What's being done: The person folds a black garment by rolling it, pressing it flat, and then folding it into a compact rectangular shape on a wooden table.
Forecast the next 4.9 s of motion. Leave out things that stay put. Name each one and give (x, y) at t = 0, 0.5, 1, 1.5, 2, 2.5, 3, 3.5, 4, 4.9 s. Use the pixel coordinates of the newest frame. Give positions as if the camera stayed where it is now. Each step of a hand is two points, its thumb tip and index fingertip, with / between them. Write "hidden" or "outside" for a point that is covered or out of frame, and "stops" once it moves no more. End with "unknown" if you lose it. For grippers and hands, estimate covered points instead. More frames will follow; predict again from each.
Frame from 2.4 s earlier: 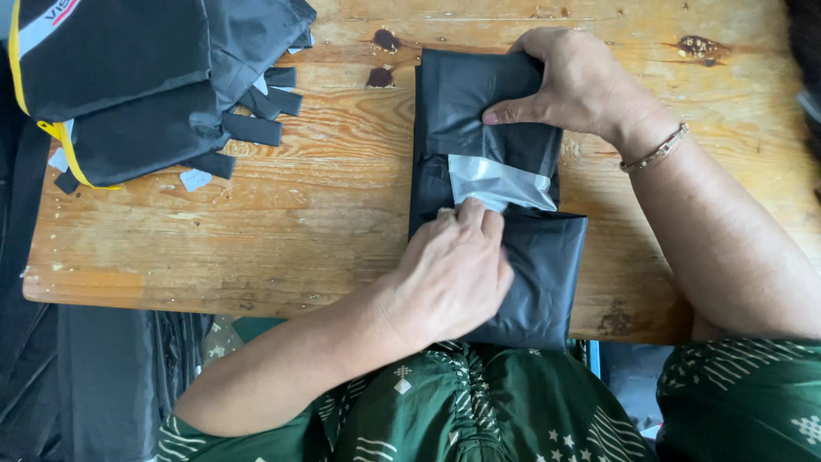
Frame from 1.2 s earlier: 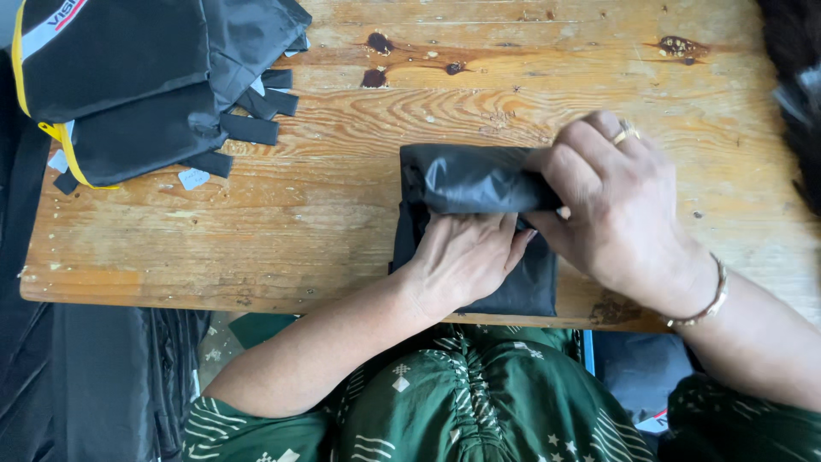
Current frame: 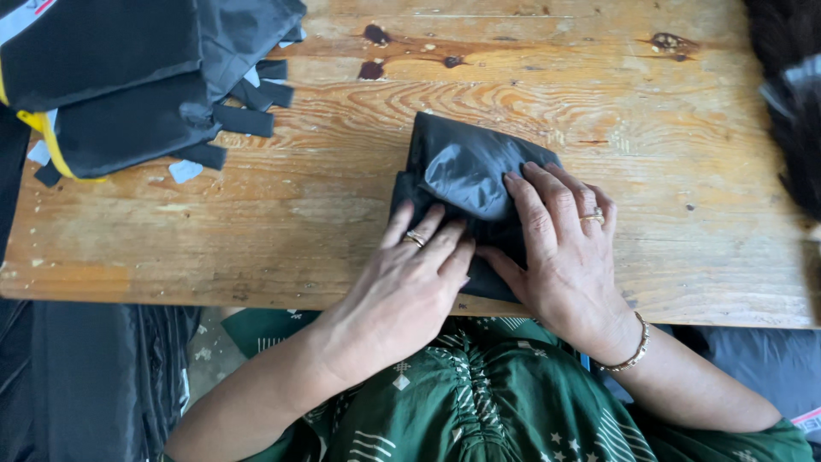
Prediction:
black folded garment: (475, 205) (478, 207) (473, 207) (477, 219) (478, 229) (477, 232) (476, 234) (473, 232) (474, 228) (477, 212)
left hand: (466, 281)/(476, 243) (457, 219)/(448, 202) (438, 218)/(412, 179) (423, 202)/(406, 216) (415, 198)/(409, 210) (450, 214)/(388, 152) (494, 256)/(449, 165) (496, 263)/(444, 176) (488, 257)/(450, 178) (475, 239)/(450, 166)
right hand: (482, 252)/(514, 184) (496, 241)/(498, 208) (499, 237)/(505, 212) (485, 251)/(461, 203) (469, 283)/(444, 248) (426, 298)/(437, 240) (464, 306)/(489, 247) (506, 301)/(503, 258) (476, 279)/(504, 182) (494, 232)/(525, 126)

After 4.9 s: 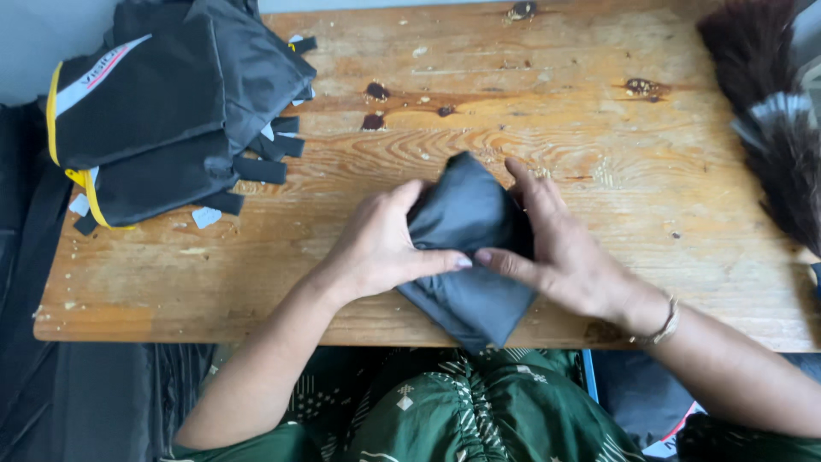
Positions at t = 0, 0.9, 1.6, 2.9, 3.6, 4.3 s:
black folded garment: (468, 246) (500, 117) (512, 113) (523, 170) (505, 177) (508, 180)
left hand: (466, 272)/(442, 205) (484, 191)/(447, 60) (482, 160)/(466, 106) (516, 214)/(471, 175) (494, 188)/(442, 186) (518, 212)/(531, 141)
right hand: (484, 265)/(508, 168) (502, 177)/(530, 101) (502, 166)/(593, 30) (472, 100)/(521, 116) (444, 101)/(473, 131) (441, 116)/(457, 129)

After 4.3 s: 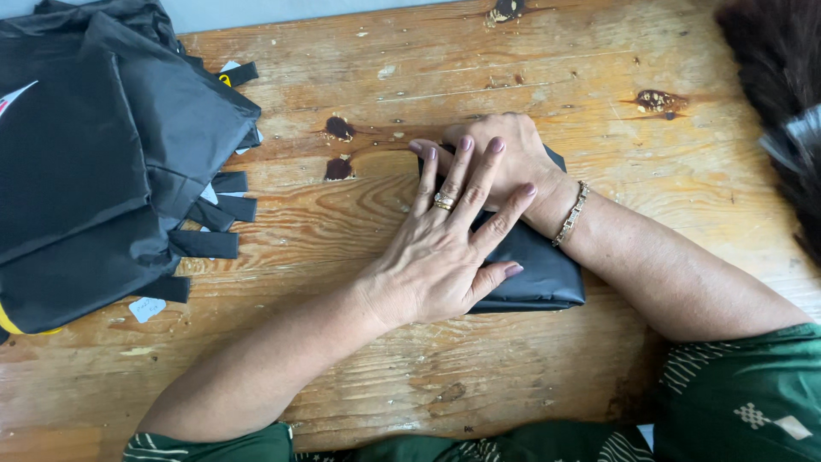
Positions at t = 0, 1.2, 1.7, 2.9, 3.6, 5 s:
right hand: (420, 159)/(440, 164) (415, 157)/(466, 176) (415, 158)/(477, 178) stops

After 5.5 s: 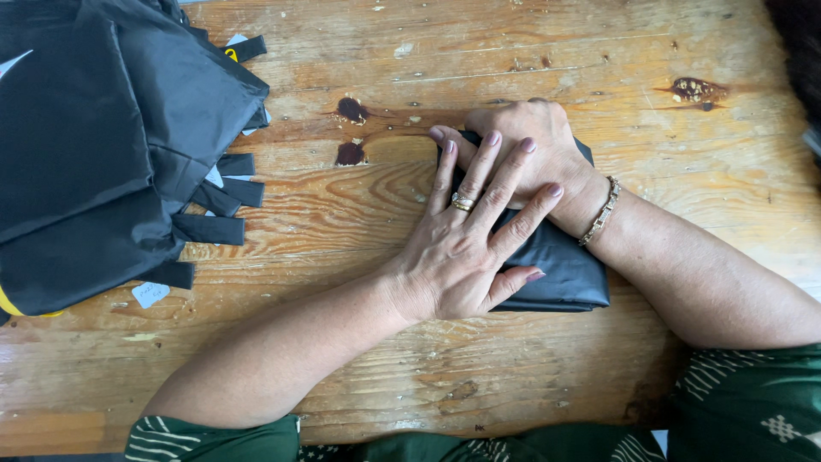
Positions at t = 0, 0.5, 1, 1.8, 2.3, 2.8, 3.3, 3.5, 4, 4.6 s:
black folded garment: (526, 232) (526, 232) (526, 232) (527, 233) (527, 233) (526, 233) (527, 234) (527, 234) (527, 233) (530, 200)
left hand: (548, 280)/(559, 198) (547, 281)/(559, 198) (546, 281)/(559, 198) (547, 280)/(560, 198) (547, 281)/(561, 197) (546, 280)/(560, 197) (548, 278)/(560, 198) (548, 278)/(561, 197) (546, 279)/(560, 199) (531, 250)/(458, 141)
right hand: (434, 145)/(497, 166) (435, 144)/(497, 163) (434, 144)/(498, 166) (435, 144)/(496, 163) (434, 144)/(495, 164) (435, 145)/(493, 162) (436, 145)/(492, 162) (435, 145)/(477, 154) (436, 145)/(491, 160) (477, 109)/(529, 120)

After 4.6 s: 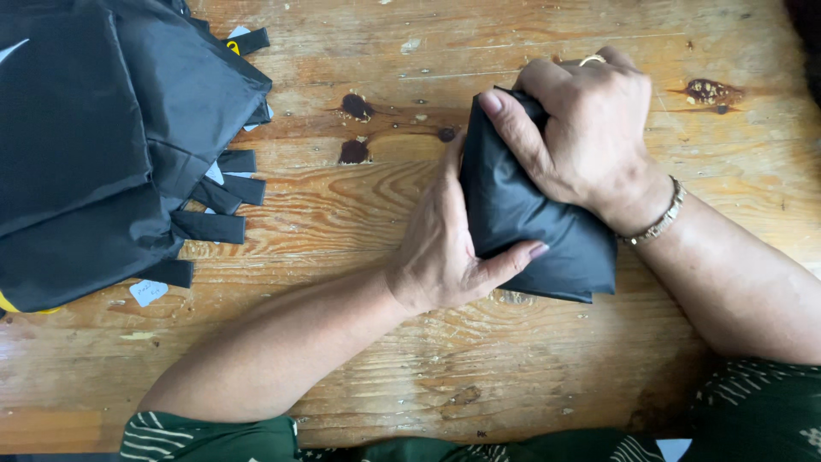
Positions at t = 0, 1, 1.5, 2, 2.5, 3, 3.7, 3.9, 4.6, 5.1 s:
black folded garment: (539, 203) (483, 107) (473, 121) (457, 137) (465, 140) (477, 159) (479, 164) (483, 166) (469, 126) (460, 123)
left hand: (539, 254)/(466, 140) (474, 167)/(453, 153) (435, 146)/(400, 90) (408, 120)/(389, 130) (473, 169)/(390, 116) (477, 170)/(413, 123) (481, 177)/(415, 132) (482, 179)/(417, 135) (469, 183)/(377, 109) (471, 181)/(361, 88)
right hand: (485, 107)/(538, 119) (562, 23)/(513, 26) (540, 53)/(520, 59) (470, 128)/(501, 74) (497, 101)/(504, 71) (502, 84)/(535, 76) (525, 57)/(551, 106) (526, 57)/(547, 103) (517, 120)/(501, 78) (478, 148)/(481, 79)

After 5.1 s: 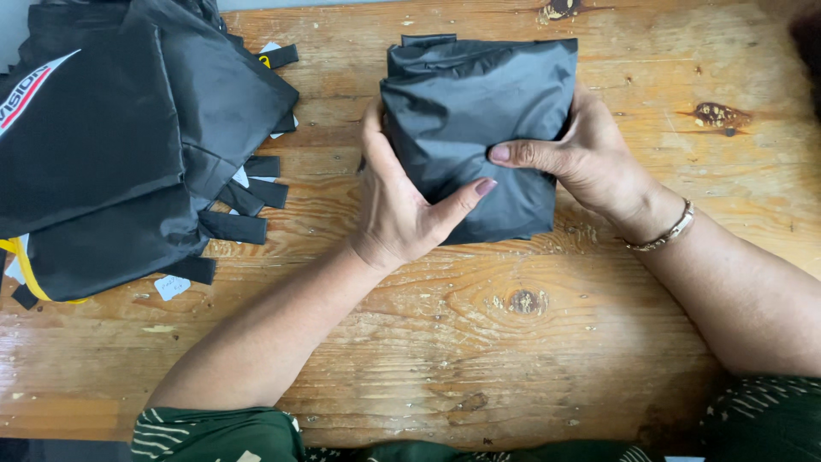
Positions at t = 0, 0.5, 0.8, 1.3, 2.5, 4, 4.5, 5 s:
black folded garment: (477, 137) (470, 153) (473, 154) (477, 155) (478, 141) (472, 185) (486, 204) (490, 215)
left hand: (486, 192)/(385, 103) (461, 156)/(391, 115) (447, 147)/(385, 98) (449, 147)/(391, 99) (428, 166)/(386, 108) (442, 162)/(412, 108) (435, 144)/(433, 130) (424, 136)/(435, 137)
right hand: (493, 161)/(498, 98) (497, 149)/(517, 72) (471, 171)/(500, 86) (437, 206)/(464, 112) (542, 103)/(516, 92) (510, 138)/(504, 128) (544, 99)/(548, 58) (549, 77)/(537, 126)

